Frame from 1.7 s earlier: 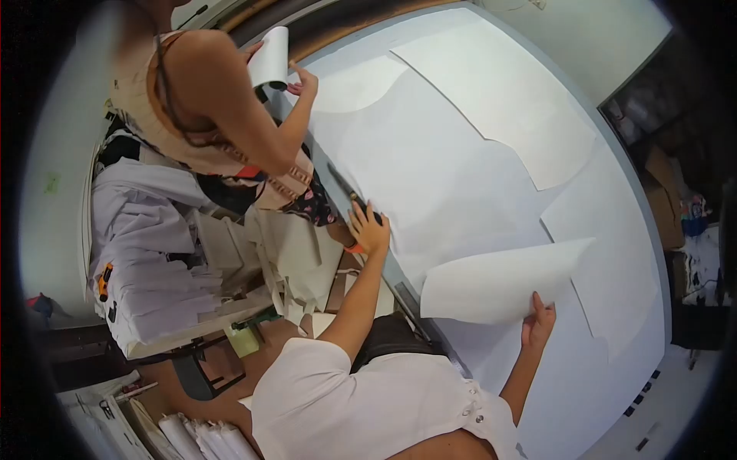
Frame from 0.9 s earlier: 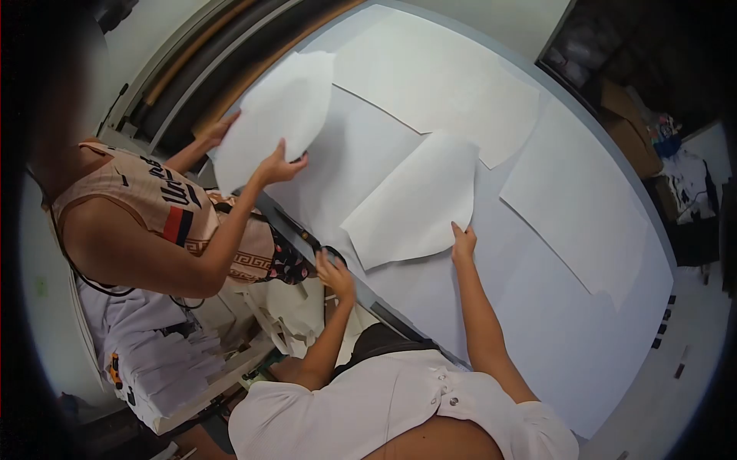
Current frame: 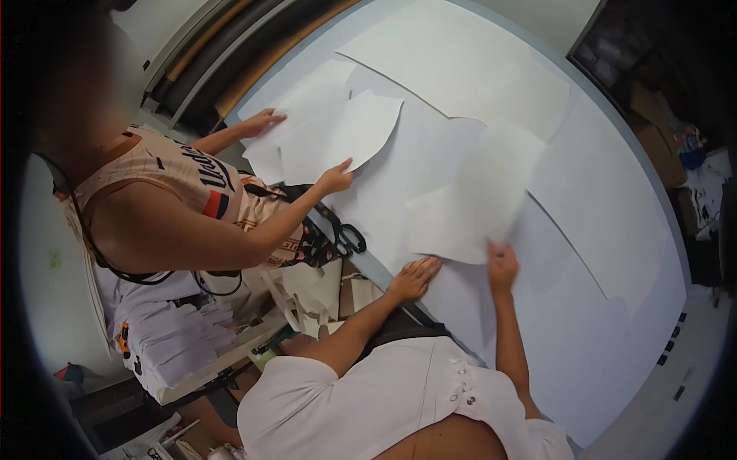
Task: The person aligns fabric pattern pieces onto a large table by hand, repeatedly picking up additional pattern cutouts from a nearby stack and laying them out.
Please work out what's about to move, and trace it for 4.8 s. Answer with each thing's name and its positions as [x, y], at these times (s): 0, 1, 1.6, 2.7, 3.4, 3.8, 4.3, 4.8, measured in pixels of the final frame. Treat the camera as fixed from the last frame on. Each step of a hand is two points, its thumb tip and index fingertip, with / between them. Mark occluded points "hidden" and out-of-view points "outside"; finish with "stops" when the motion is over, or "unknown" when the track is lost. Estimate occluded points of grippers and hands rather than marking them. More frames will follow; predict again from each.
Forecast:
white-backed sleeve pattern sheet: [478, 201] [457, 208] [420, 194] [423, 196] [435, 183] stops
left hand: [426, 281]/[437, 264] [371, 252]/[357, 238] [366, 257]/[349, 245] [377, 280]/[367, 266] [405, 297]/[397, 276] [410, 295]/[400, 272] [423, 308]/[420, 285] [431, 327]/[426, 294]
right hand: [493, 244]/[497, 253] [490, 237]/[487, 242] [456, 213]/[459, 221] [454, 221]/[458, 231] [476, 278]/[474, 289] [481, 344]/[475, 358] [462, 357]/[467, 371] [477, 373]/[478, 390]

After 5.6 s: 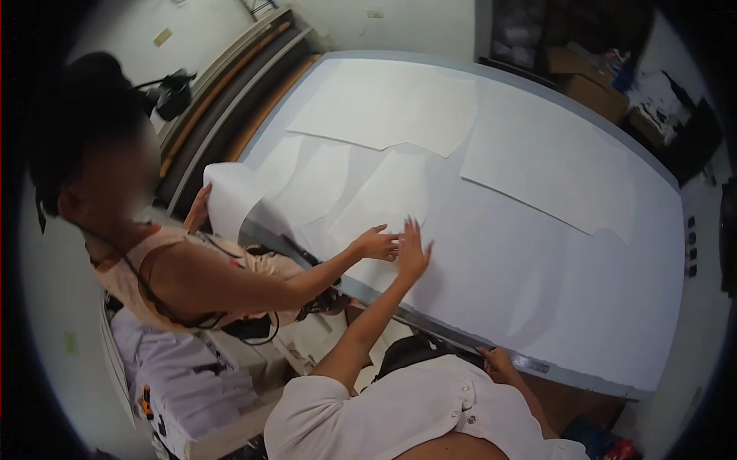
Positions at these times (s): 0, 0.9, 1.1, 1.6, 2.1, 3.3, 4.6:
left hand: [431, 242]/[416, 221] [595, 422]/[605, 420] [592, 423]/[597, 423] [619, 429]/[617, 427] unknown
right hand: [480, 349]/[485, 368] outside/[554, 456] outside/[556, 457] outside unknown

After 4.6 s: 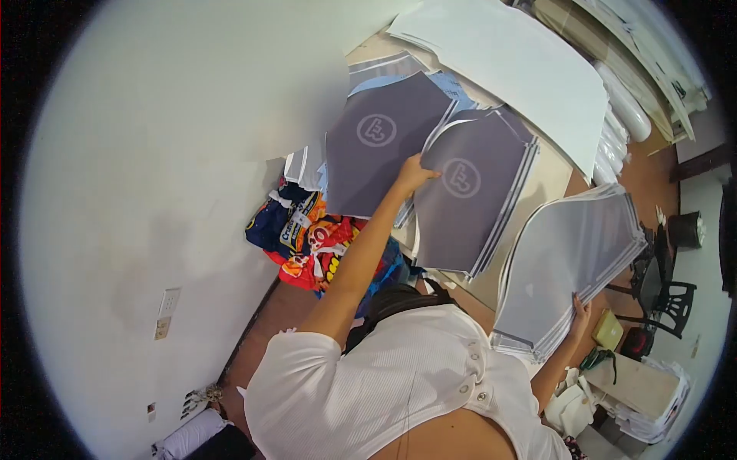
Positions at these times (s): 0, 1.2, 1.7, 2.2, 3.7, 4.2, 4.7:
stack of light gray sleeve patterns: [564, 264] [508, 226] [513, 245] [513, 245] hidden hidden hidden
stack of dark gray sleeve patterns with logo: [470, 190] [466, 173] [466, 173] hidden hidden hidden hidden
dark gray sleeve sheet with white back: [380, 138] [378, 140] [385, 144] [612, 176] outside outside outside
left hand: [436, 176]/[433, 161] [433, 169]/[423, 154] [339, 130]/[326, 129] [565, 222]/[575, 219] outside outside outside
right hand: [572, 298]/[575, 291] [535, 233]/[540, 235] [557, 250]/[551, 253] [606, 276]/[601, 255] outside outside outside

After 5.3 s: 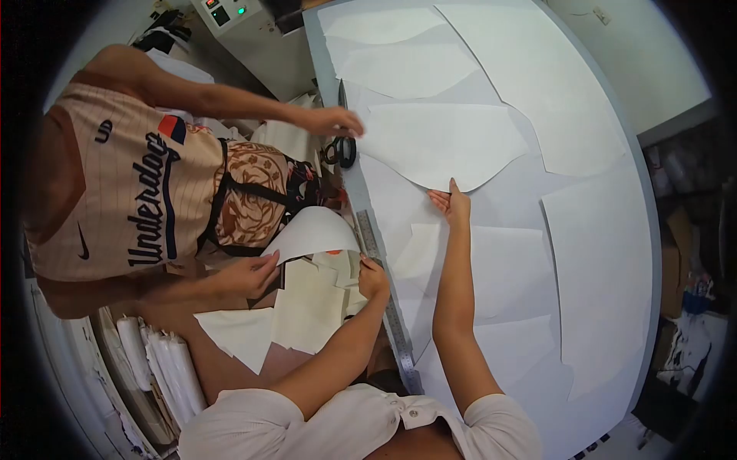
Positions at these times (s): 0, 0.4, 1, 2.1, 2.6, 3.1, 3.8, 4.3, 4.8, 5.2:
right hand: [453, 179]/[441, 189] [458, 179]/[446, 188] [465, 180]/[451, 190] [405, 284]/[400, 287] [462, 352]/[453, 347] [446, 401]/[442, 392] outside outside outside outside

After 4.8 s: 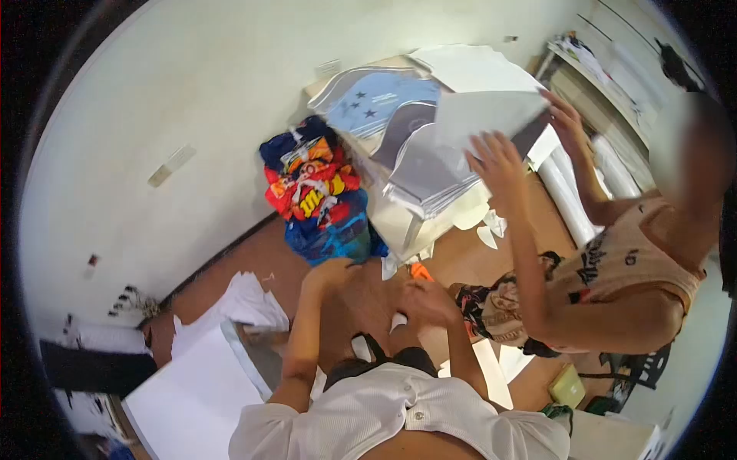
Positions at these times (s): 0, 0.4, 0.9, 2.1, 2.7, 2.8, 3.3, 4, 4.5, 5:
left hand: [355, 269]/[353, 265] [374, 215]/[370, 212] [355, 178]/[353, 179] [386, 193]/[389, 195] [355, 286]/[356, 289] [347, 305]/[347, 308] [348, 327]/[348, 328] [363, 315]/[363, 316] [381, 323]/[380, 322] [400, 349]/[397, 347]
right hand: [413, 292]/[409, 292] [420, 252]/[419, 254] [428, 239]/[427, 247] [415, 265]/[414, 273] [271, 356]/[263, 375] [266, 358]/[254, 375] [263, 358]/[252, 374] unknown

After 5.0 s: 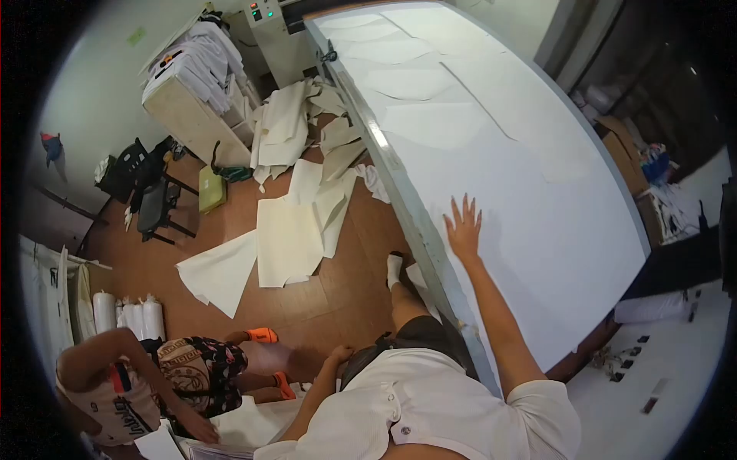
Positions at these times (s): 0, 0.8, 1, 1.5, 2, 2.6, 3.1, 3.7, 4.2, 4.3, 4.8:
left hand: [354, 349]/[357, 349] [328, 235]/[330, 238] [323, 224]/[326, 228] [329, 221]/[333, 225] [329, 220]/[333, 225] [325, 207]/[327, 214] [354, 182]/[355, 185] [369, 236]/[371, 236] [350, 369]/[355, 367] [345, 391]/[352, 390] outside

